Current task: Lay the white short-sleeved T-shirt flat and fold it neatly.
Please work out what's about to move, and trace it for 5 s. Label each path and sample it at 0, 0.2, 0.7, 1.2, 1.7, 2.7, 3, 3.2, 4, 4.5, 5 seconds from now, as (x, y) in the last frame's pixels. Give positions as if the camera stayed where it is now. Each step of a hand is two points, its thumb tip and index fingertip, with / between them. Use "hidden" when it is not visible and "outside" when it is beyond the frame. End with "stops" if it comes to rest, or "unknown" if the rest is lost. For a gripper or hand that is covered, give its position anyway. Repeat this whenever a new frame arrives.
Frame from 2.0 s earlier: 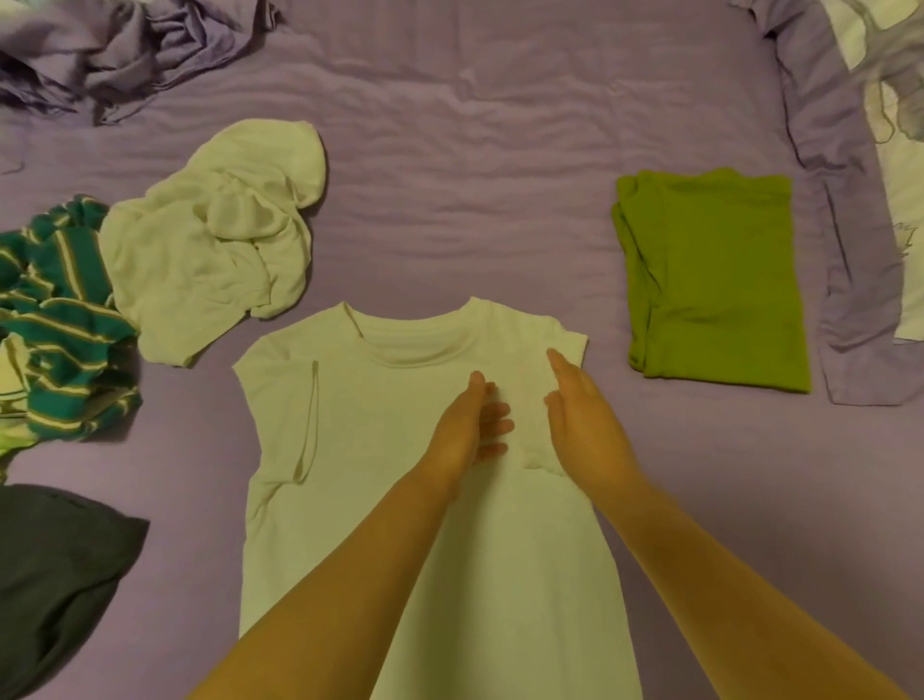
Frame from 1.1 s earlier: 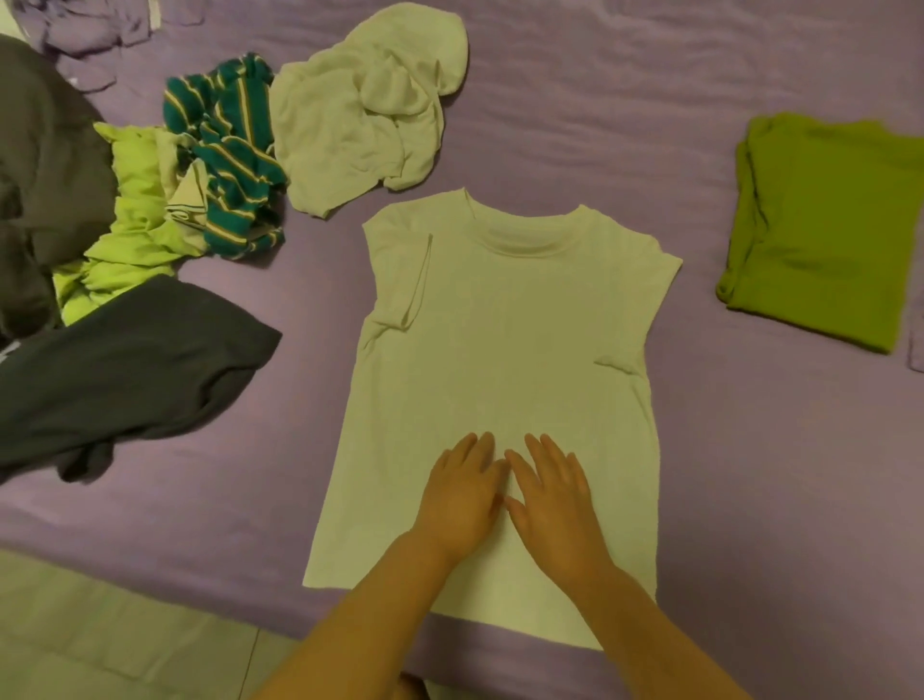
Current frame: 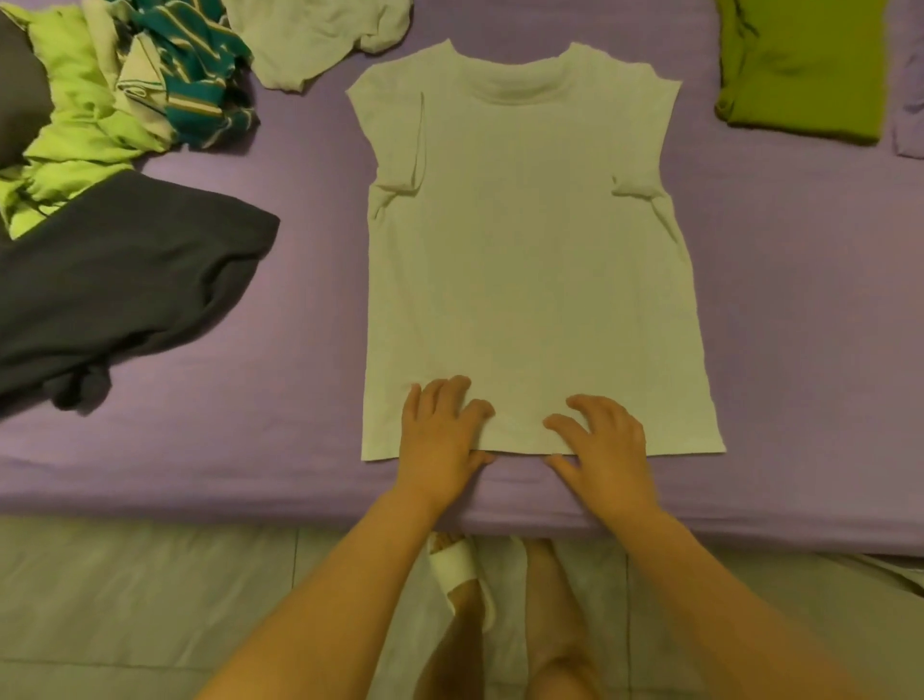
white crew-neck T-shirt: (531, 260) (533, 242) (551, 142) (538, 110) (522, 89) (519, 115) (528, 109) (535, 96) (486, 60) (461, 94) (420, 92)
left hand: (486, 461)/(483, 418) (472, 420)/(479, 403) (522, 234)/(494, 228) (442, 102)/(426, 114) (434, 84)/(446, 50) (616, 129)/(611, 82) (636, 96)/(622, 57) (641, 65)/(623, 65) (530, 88)/(515, 75) (518, 79)/(511, 80) (381, 120)/(359, 112)
right hand: (551, 471)/(550, 435) (565, 397)/(558, 400) (571, 219)/(576, 216) (593, 112)/(602, 123) (576, 58)/(590, 46) (651, 76)/(668, 78) (676, 78)/(680, 90) (654, 101)/(681, 93) (565, 52)/(557, 39) (553, 91)/(564, 63) (472, 126)/(506, 91)

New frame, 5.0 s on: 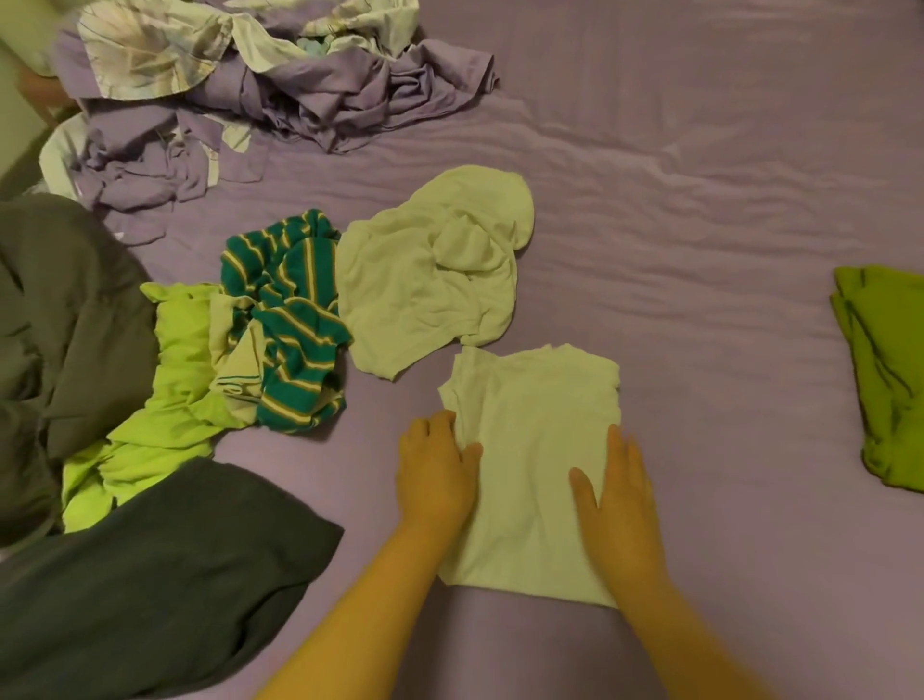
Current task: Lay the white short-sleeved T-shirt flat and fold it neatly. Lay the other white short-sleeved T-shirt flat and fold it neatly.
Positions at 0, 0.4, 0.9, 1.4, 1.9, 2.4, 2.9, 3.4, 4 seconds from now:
white crew-neck T-shirt: (531, 473) (537, 474) (668, 437) (835, 397) (807, 418) (854, 401) (860, 344) stops
left hand: (473, 439)/(449, 417) (505, 413)/(497, 415) (750, 352)/(748, 354) outside outside/(858, 313) (819, 412)/(774, 383) (602, 409)/(570, 364) (400, 376)/(396, 349) (395, 342)/(392, 343)
right hand: (575, 466)/(615, 425) (595, 441)/(596, 447) (883, 388)/(878, 374) outside outside outside (788, 397)/(777, 346) (535, 367)/(529, 327) (481, 323)/(474, 279)

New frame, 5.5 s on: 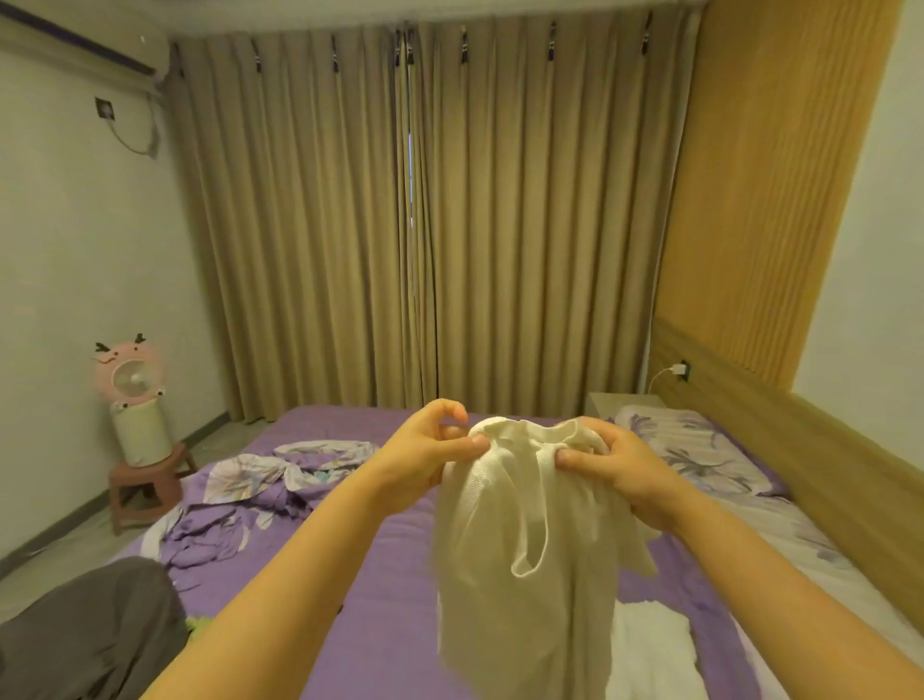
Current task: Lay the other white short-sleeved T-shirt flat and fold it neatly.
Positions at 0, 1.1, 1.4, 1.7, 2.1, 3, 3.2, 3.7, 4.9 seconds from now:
white V-neck T-shirt: (531, 556) (491, 542) (472, 560) (463, 566) (455, 591) (464, 565) (464, 594) outside outside
left hand: (488, 442)/(470, 424) (408, 431)/(411, 437) (389, 399)/(390, 418) (379, 388)/(367, 419) (364, 388)/(357, 417) (372, 394)/(365, 413) (378, 438)/(366, 454) (368, 533)/(349, 553) (421, 694)/(424, 666)
right hand: (546, 456)/(544, 442) (506, 448)/(507, 443) (547, 472)/(541, 479) (560, 437)/(549, 462) (528, 475)/(545, 466) (575, 418)/(571, 425) (573, 453)/(565, 465) (533, 567)/(539, 583) outside

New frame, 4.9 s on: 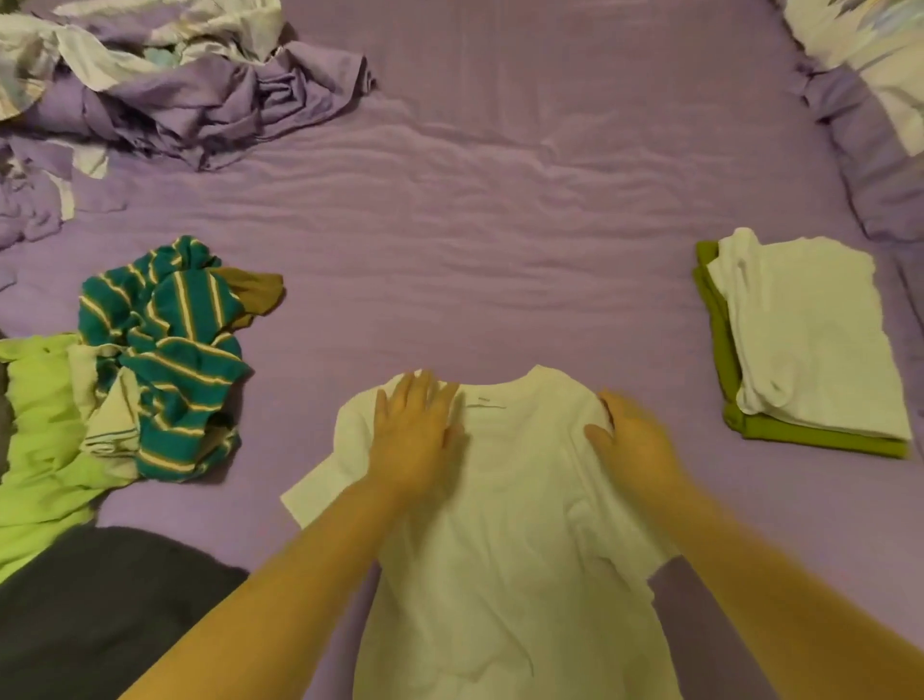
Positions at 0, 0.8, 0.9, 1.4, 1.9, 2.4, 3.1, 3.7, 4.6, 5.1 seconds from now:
white V-neck T-shirt: (498, 556) (517, 537) (518, 530) (532, 519) (519, 535) (520, 558) (494, 548) (472, 530) (508, 577) (516, 647)
left hand: (454, 417)/(450, 376) (596, 376)/(599, 368) (592, 363)/(597, 362) (632, 398)/(635, 401) (655, 479)/(642, 391) (516, 484)/(506, 426) (320, 468)/(317, 471) (273, 437)/(253, 441) (405, 590)/(384, 531) outside
right hand: (586, 423)/(595, 399) (659, 416)/(666, 406) (657, 445)/(667, 447) (699, 450)/(686, 444) (722, 471)/(707, 457) (544, 458)/(552, 436) (380, 448)/(372, 406) (349, 443)/(362, 384) (428, 620)/(448, 560) outside

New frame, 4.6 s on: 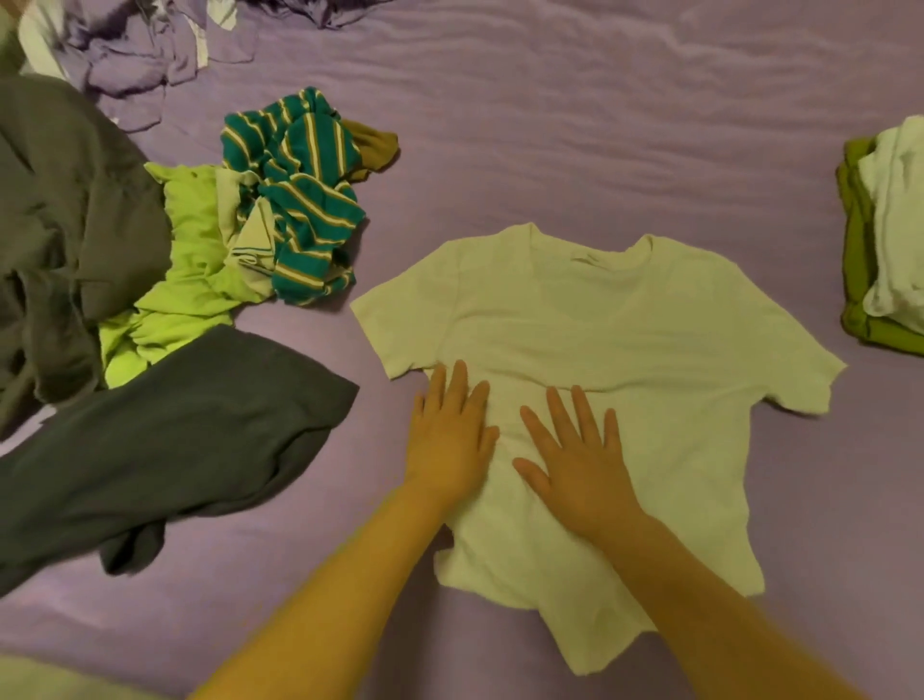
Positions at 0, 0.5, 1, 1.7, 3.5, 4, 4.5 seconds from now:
white V-neck T-shirt: (595, 426) (608, 463) (587, 497) (589, 501) (585, 525) (582, 510) (579, 511)
left hand: (497, 421)/(480, 372) (508, 599)/(483, 558) (412, 645)/(408, 626) (443, 648)/(452, 650) outside (521, 697)/(532, 672) outside/(654, 666)
right hand: (517, 446)/(533, 412) (550, 674)/(549, 558) (543, 687)/(541, 588) (722, 648)/(745, 601) outside (700, 696)/(700, 641) outside/(754, 675)

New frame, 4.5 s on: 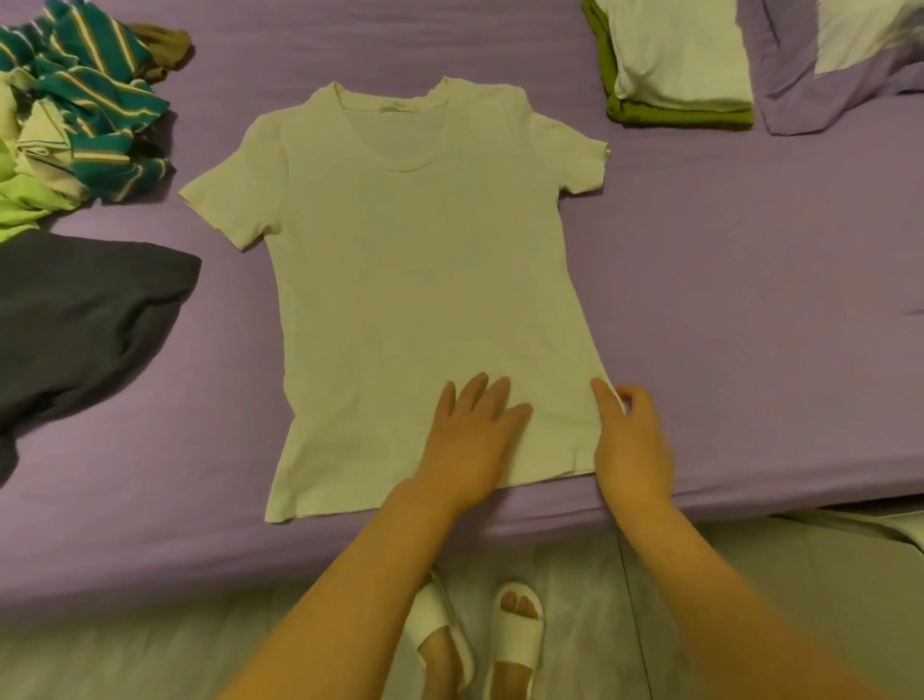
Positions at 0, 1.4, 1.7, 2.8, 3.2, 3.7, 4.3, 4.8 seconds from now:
white V-neck T-shirt: (426, 296) (423, 279) (433, 262) (376, 189) (396, 196) (416, 228) (415, 229) (416, 193)
left hand: (495, 433)/(519, 402) (304, 344)/(290, 336) (280, 278)/(266, 266) (188, 138)/(193, 149) (288, 132)/(293, 131) (351, 167)/(320, 144) (531, 173)/(529, 147) (516, 81)/(507, 100)
right hand: (609, 430)/(593, 378) (354, 368)/(366, 331) (353, 337)/(345, 296) (259, 182)/(297, 162) (337, 183)/(371, 183) (401, 190)/(415, 210) (572, 146)/(578, 115) (546, 104)/(556, 92)

